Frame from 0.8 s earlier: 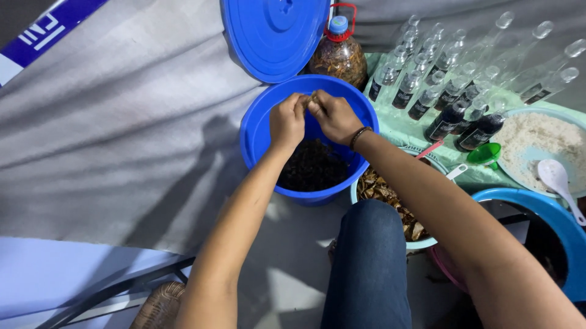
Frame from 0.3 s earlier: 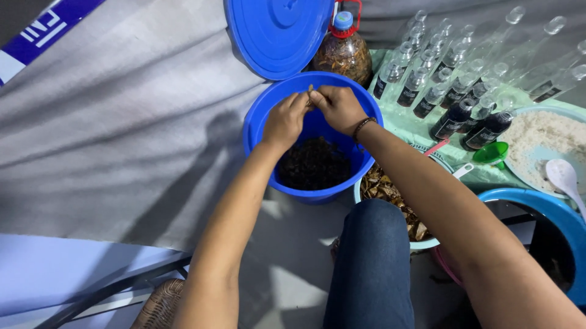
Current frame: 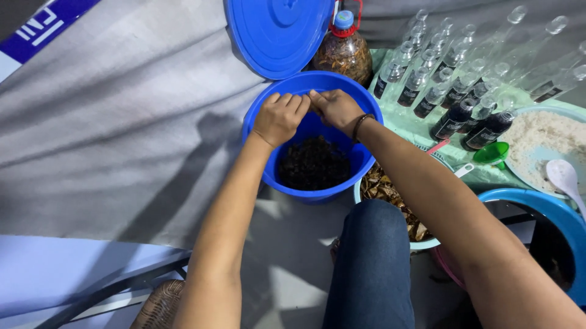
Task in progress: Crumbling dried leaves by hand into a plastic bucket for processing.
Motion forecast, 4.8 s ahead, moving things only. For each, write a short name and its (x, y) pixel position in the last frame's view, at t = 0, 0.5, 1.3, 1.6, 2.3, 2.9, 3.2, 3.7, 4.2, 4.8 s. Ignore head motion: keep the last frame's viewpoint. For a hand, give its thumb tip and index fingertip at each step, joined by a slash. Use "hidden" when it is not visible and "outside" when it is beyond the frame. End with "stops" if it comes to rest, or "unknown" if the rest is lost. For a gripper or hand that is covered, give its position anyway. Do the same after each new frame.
small bunch of dried brown leaves: (310, 101) (294, 93) (287, 93) (296, 101) (300, 83) (308, 92) (305, 90) (304, 89) (307, 92) (302, 90)
left hand: (298, 102)/(305, 98) (290, 96)/(291, 101) (287, 91)/(289, 101) (290, 100)/(290, 101) (295, 88)/(297, 75) (307, 96)/(308, 83) (307, 97)/(304, 91) (305, 91)/(300, 91) (306, 91)/(300, 87) (303, 91)/(301, 92)
right hand: (307, 91)/(320, 118) (307, 105)/(298, 84) (288, 88)/(290, 96) (297, 100)/(297, 110) (307, 87)/(303, 71) (312, 89)/(316, 102) (306, 88)/(316, 97) (304, 94)/(314, 89) (308, 86)/(315, 105) (310, 89)/(309, 81)

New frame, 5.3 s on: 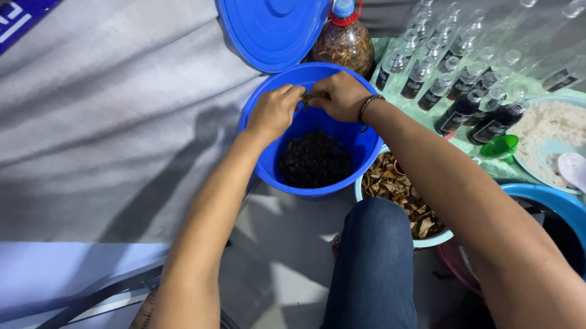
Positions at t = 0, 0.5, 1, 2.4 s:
small bunch of dried brown leaves: (307, 98) (312, 83) (290, 85) (311, 94)
left hand: (297, 96)/(303, 94) (307, 92)/(309, 82) (293, 88)/(298, 83) (303, 100)/(303, 93)
right hand: (311, 102)/(314, 104) (323, 82)/(315, 74) (309, 90)/(296, 71) (320, 100)/(317, 95)

